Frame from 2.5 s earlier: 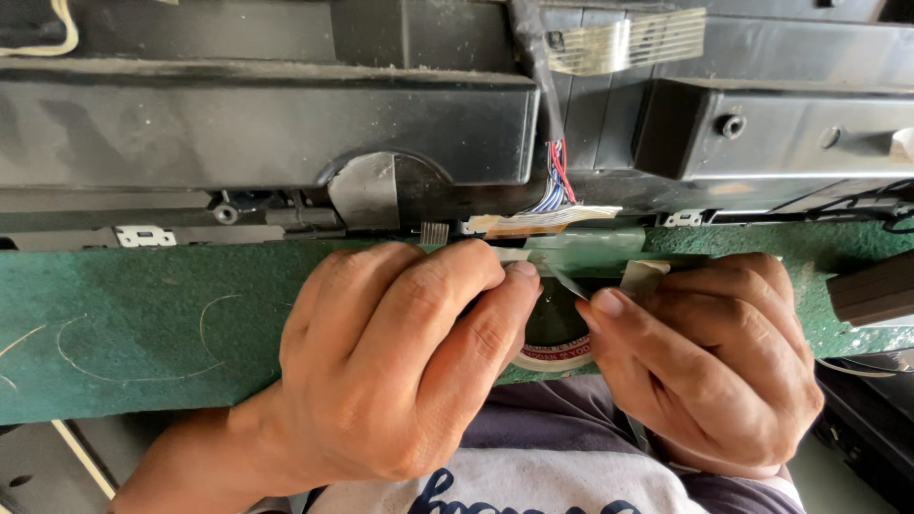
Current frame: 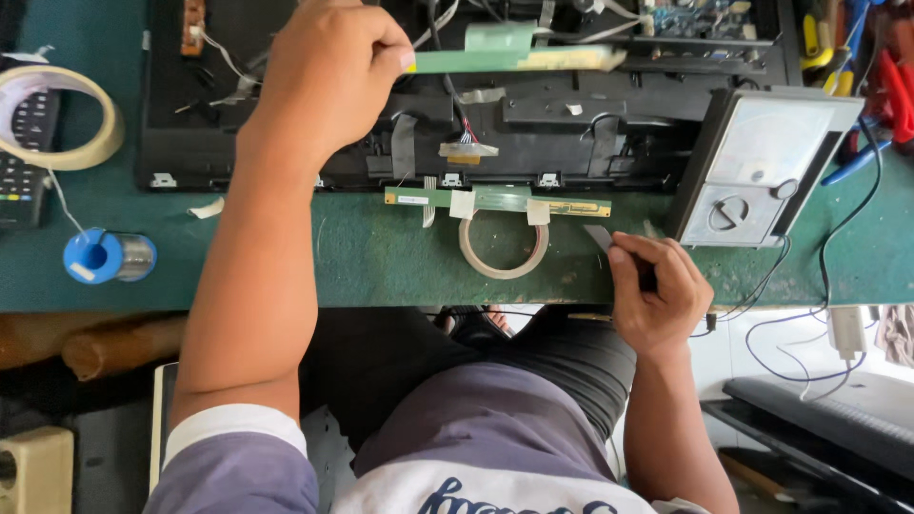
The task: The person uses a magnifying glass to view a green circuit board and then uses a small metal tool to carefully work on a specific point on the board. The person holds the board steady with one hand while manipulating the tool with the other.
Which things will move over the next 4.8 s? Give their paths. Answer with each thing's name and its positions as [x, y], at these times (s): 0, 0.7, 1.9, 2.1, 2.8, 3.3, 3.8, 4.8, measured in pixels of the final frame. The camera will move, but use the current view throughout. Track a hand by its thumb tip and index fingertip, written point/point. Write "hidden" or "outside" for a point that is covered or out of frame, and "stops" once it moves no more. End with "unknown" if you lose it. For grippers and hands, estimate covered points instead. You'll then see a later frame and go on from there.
small metal cutter blade: [600, 238] [606, 258] [575, 254] stops
green circuit board strip with yellow label: [500, 60] [483, 164] [481, 159] stops
left hand: [400, 51]/[398, 63] [404, 145]/[334, 154] [427, 160]/[370, 164] [422, 153]/[367, 159] [409, 156]/[359, 164] [410, 156]/[362, 162] [413, 152]/[370, 158] [409, 149]/[372, 157]
right hand: [619, 245]/[618, 241] [622, 259]/[625, 257] [594, 243]/[590, 249] [591, 244]/[588, 249] [590, 244]/[588, 250] [589, 245]/[587, 250] [589, 243]/[588, 249] [582, 250]/[588, 249]

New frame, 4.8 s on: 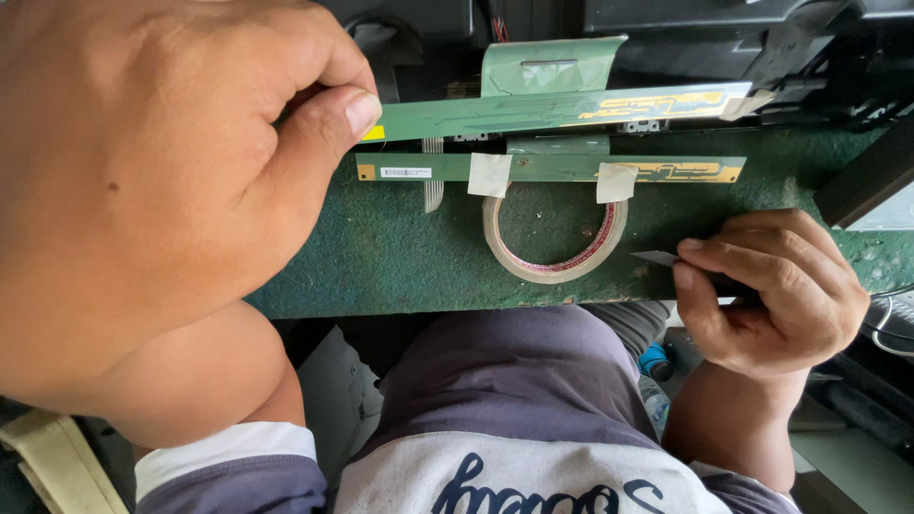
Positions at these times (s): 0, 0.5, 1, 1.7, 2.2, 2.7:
left hand: [388, 99]/[315, 133] [367, 89]/[299, 119] [365, 79]/[304, 110] [360, 82]/[310, 108] [366, 85]/[326, 108] [383, 93]/[350, 114]
right hand: [683, 247]/[693, 244] [659, 253]/[688, 246] stops

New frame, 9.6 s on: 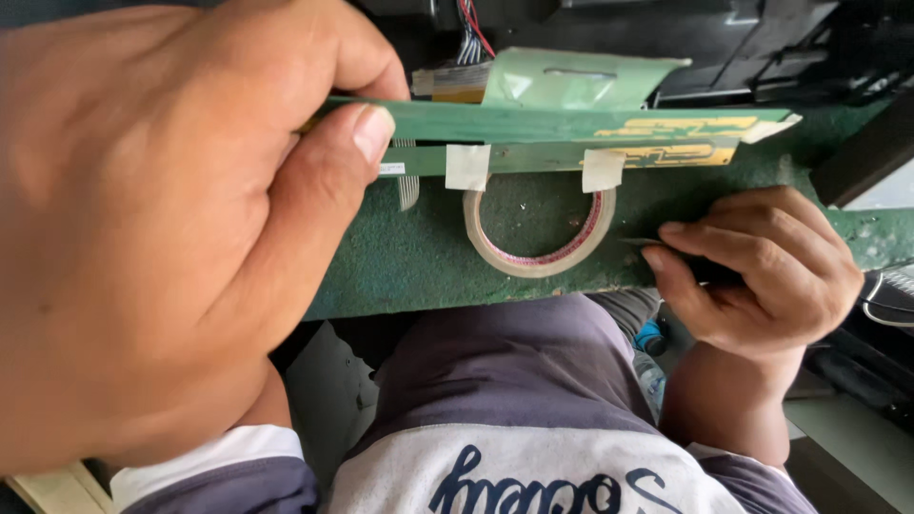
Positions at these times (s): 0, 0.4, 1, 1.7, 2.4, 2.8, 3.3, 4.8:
small metal cutter blade: [646, 241] [646, 265] [631, 257] [632, 252] [636, 254] [639, 255] [631, 254] [634, 248]
green circuit board strip with yellow label: hidden [571, 146] [522, 141] [529, 141] [535, 140] [532, 143] [531, 149] [533, 153]
right hand: [649, 237]/[676, 234] [655, 259]/[672, 262] [637, 250]/[660, 251] [635, 253]/[665, 245] [641, 257]/[670, 244] [643, 261]/[672, 246] [634, 250]/[661, 245] [640, 246]/[668, 242]

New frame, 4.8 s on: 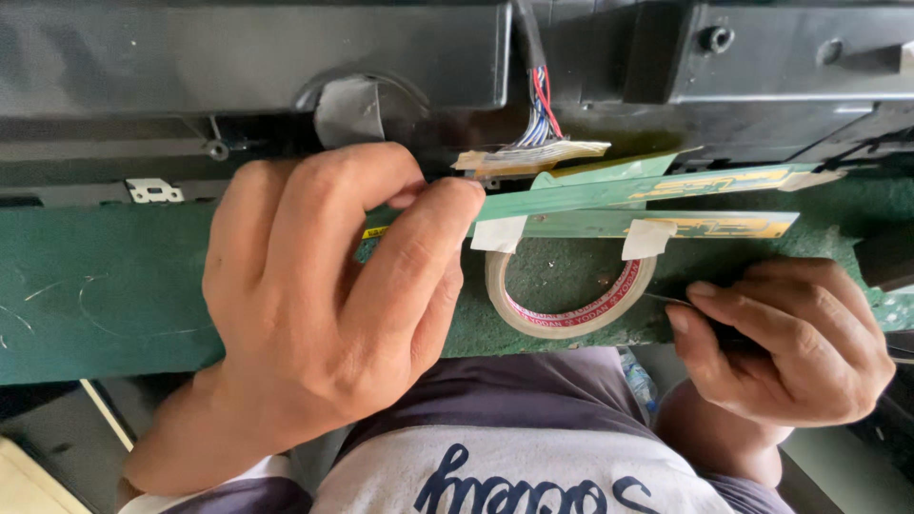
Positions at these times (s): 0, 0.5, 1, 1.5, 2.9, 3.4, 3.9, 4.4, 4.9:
small metal cutter blade: [671, 300] [670, 297] [672, 296] [682, 325] [667, 353] [702, 379] [729, 351] [794, 303] [614, 255]
green circuit board strip with yellow label: [578, 196] [580, 188] [575, 184] [580, 188] [554, 175] stops
black-rimmed magnifying glass: hidden hidden hidden hidden hidden hidden hidden [585, 397] [590, 362]
left hand: [392, 211]/[459, 192] [409, 227]/[456, 202] [452, 246]/[463, 201] [468, 323]/[466, 288] outside unknown
right hand: [679, 300]/[711, 297] [678, 294]/[708, 290] [677, 294]/[706, 290] [697, 327]/[714, 326] [677, 347]/[696, 363] [703, 371]/[726, 391] [730, 350]/[755, 356] [783, 305]/[837, 308] [622, 272]/[653, 256]

